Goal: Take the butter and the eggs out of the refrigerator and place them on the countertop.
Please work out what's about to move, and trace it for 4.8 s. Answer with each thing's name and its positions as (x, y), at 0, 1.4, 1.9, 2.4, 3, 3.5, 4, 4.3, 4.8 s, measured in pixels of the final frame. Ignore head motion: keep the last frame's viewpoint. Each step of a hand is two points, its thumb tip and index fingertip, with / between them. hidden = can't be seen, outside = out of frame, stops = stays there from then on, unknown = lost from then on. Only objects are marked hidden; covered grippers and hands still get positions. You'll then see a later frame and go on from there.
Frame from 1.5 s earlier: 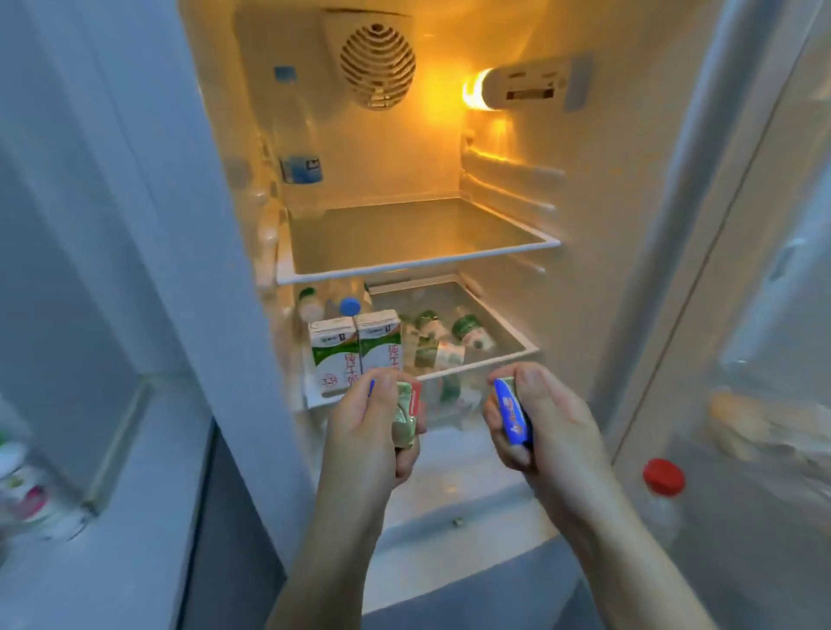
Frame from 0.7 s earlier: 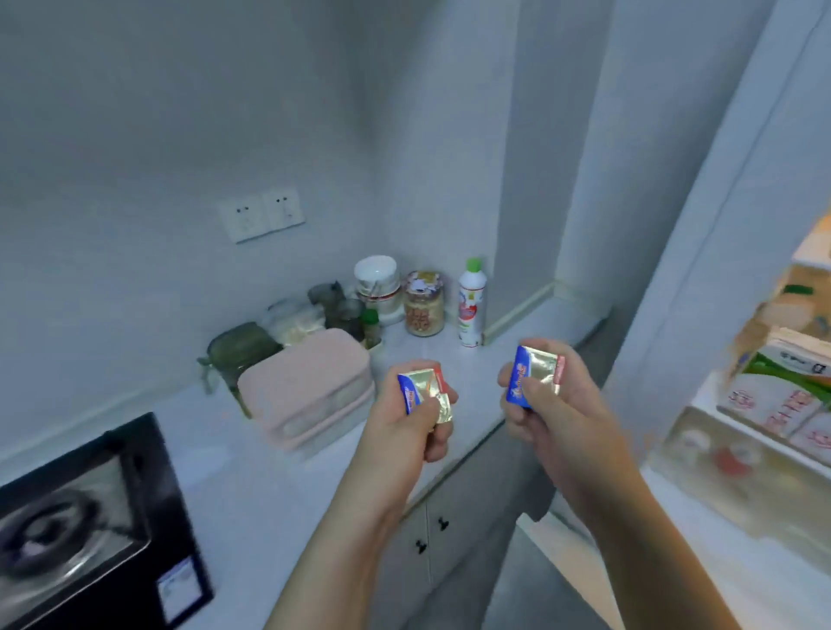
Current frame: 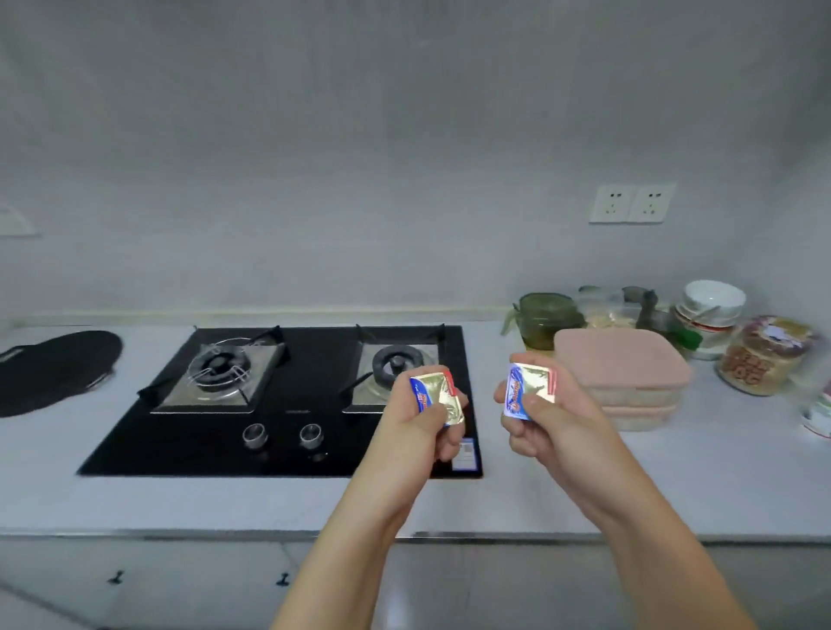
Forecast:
gold and blue butter packet: (438, 396) outside outside outside outside outside hidden hidden hidden
gold and blue butter packet: (530, 390) outside outside outside outside outside hidden hidden hidden
left hand: (440, 414)/(454, 377) outside outside outside outside outside (70, 410)/(67, 419) (179, 447)/(177, 458) (474, 459)/(468, 473)
right hand: (518, 399)/(505, 362) outside outside outside outside outside (131, 422)/(122, 422) (250, 483)/(239, 474) (554, 554)/(538, 536)

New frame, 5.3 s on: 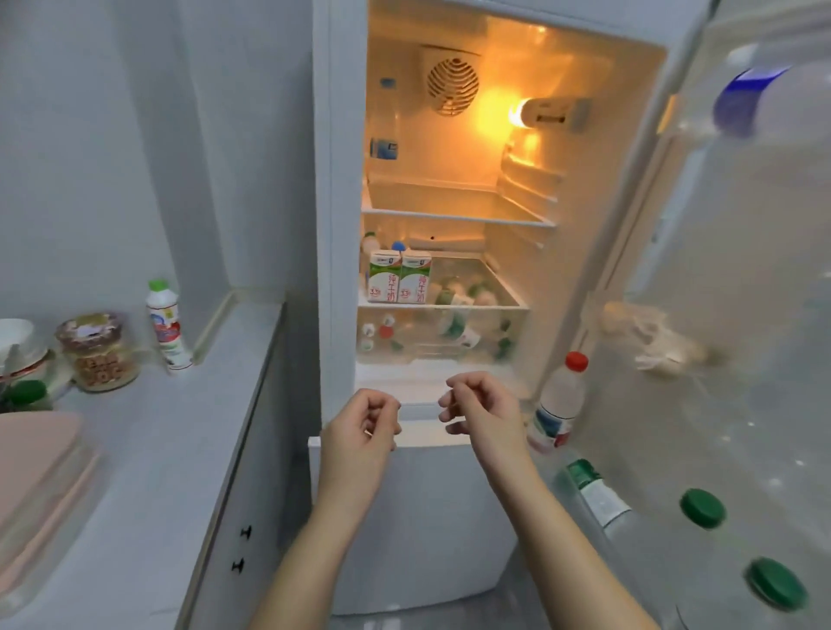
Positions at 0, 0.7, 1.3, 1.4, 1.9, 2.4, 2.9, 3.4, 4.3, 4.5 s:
clear plastic bag: (653, 338) (653, 338) (640, 317) (641, 321) (644, 318) (645, 311) (640, 308) (627, 297) (615, 307) (633, 320)
left hand: (391, 405)/(397, 415) (552, 278)/(559, 280) (662, 316)/(671, 313) (662, 320)/(670, 317) (663, 315)/(664, 316) (636, 299)/(639, 308) (645, 301)/(636, 291) (622, 273)/(610, 265) (639, 286)/(644, 299) (651, 283)/(668, 287)
right hand: (457, 390)/(448, 388) (584, 259)/(576, 252) (678, 322)/(666, 309) (678, 323)/(666, 312) (666, 319)/(665, 326) (692, 324)/(676, 320) (674, 310)/(669, 331) (666, 326)/(671, 340) (663, 311)/(647, 316) (686, 312)/(679, 317)

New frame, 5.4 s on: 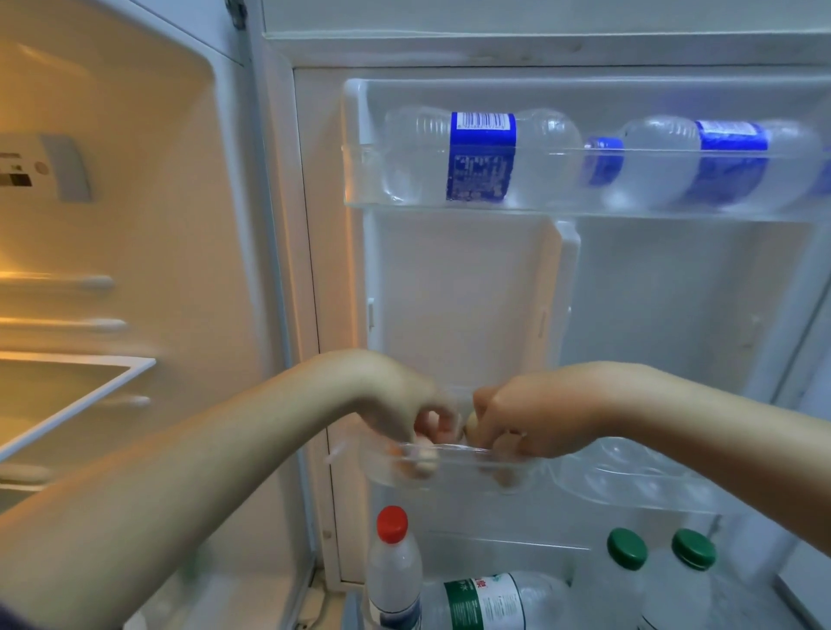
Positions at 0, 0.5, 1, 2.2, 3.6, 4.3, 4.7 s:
brown egg: (417, 457) (420, 446) (423, 435) (355, 453) hidden hidden hidden
light brown egg: (508, 457) (504, 450) (489, 438) (464, 396) hidden hidden hidden
right hand: (510, 444)/(491, 465) (515, 452)/(480, 464) (496, 443)/(447, 440) (457, 335)/(455, 372) unknown

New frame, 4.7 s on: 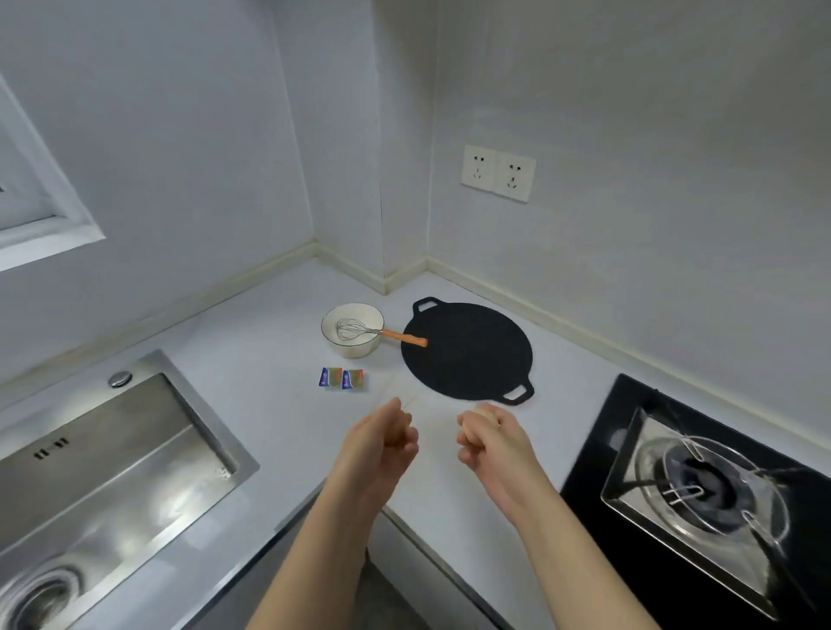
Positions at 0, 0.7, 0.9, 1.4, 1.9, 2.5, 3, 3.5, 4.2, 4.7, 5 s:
brown egg: (455, 437) (326, 353) (328, 346) (338, 340) (361, 349) (367, 352) (365, 344) (365, 344) hidden hidden hidden
light brown egg: (530, 436) (371, 355) (367, 347) (377, 337) (377, 345) (384, 345) (384, 346) (384, 346) hidden hidden hidden
left hand: (405, 406)/(401, 418) (334, 343)/(330, 340) (335, 338)/(338, 328) (346, 344)/(344, 335) (362, 358)/(357, 350) (373, 361)/(366, 339) (377, 356)/(372, 331) (515, 385)/(519, 361) outside unknown
right hand: (458, 424)/(475, 425) (365, 369)/(373, 344) (362, 359)/(374, 334) (371, 352)/(377, 336) (376, 358)/(379, 338) (382, 362)/(389, 339) (409, 372)/(419, 343) (560, 401)/(575, 366) unknown

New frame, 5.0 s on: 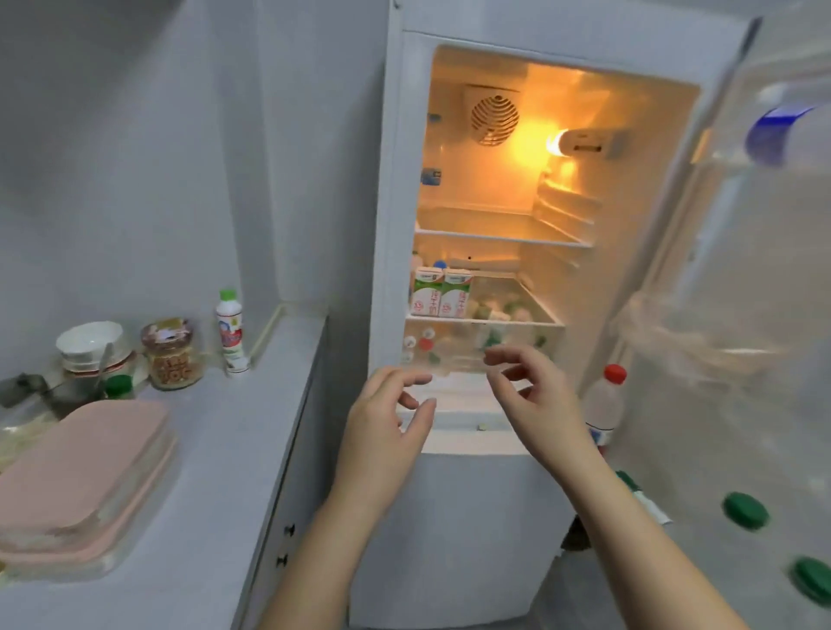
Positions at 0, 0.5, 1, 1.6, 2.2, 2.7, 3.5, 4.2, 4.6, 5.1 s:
white egg: hidden hidden hidden (688, 338) (691, 342) (686, 334) (668, 277) (665, 405) (606, 412) (467, 400)
tan egg: hidden hidden hidden (708, 358) (706, 360) (711, 347) (737, 318) outside (810, 412) (580, 380)
left hand: (429, 402)/(436, 382) (599, 301)/(608, 291) (691, 327)/(704, 328) (691, 334)/(710, 337) (690, 345)/(703, 339) (678, 339)/(706, 320) (695, 287)/(692, 272) (684, 417)/(718, 402) (623, 423)/(647, 404) (492, 405)/(495, 403)
right hand: (491, 373)/(482, 354) (648, 288)/(637, 274) (700, 339)/(698, 335) (711, 355)/(712, 347) (708, 348)/(705, 352) (700, 345)/(697, 335) (716, 314)/(712, 310) (808, 417)/(784, 409) (784, 405)/(762, 400) (558, 371)/(560, 380)

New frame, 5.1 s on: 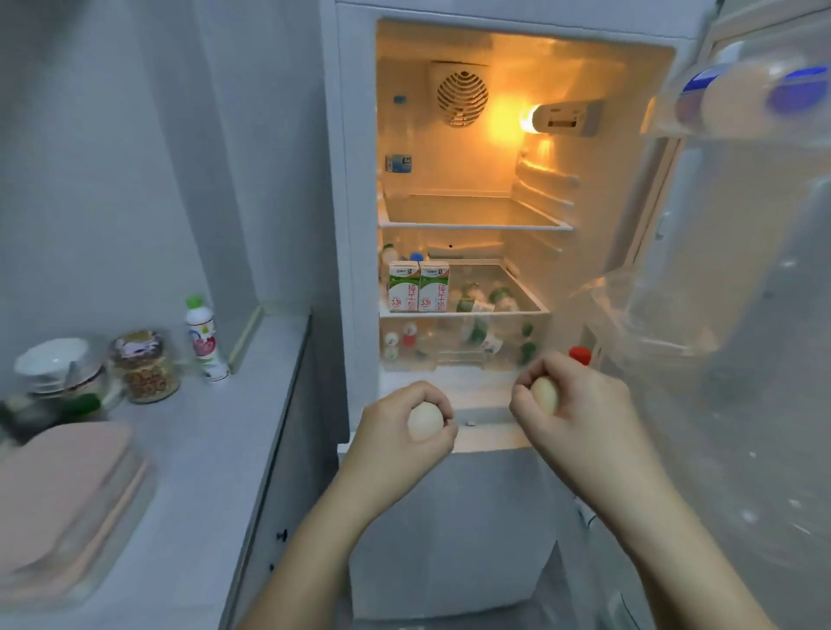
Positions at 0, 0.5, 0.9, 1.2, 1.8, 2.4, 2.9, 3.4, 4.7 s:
white egg: (425, 421) outside hidden hidden hidden hidden hidden hidden hidden
tan egg: (544, 395) outside hidden hidden hidden hidden hidden hidden hidden
left hand: (453, 424)/(454, 423) outside unknown
right hand: (521, 385)/(522, 396) outside unknown

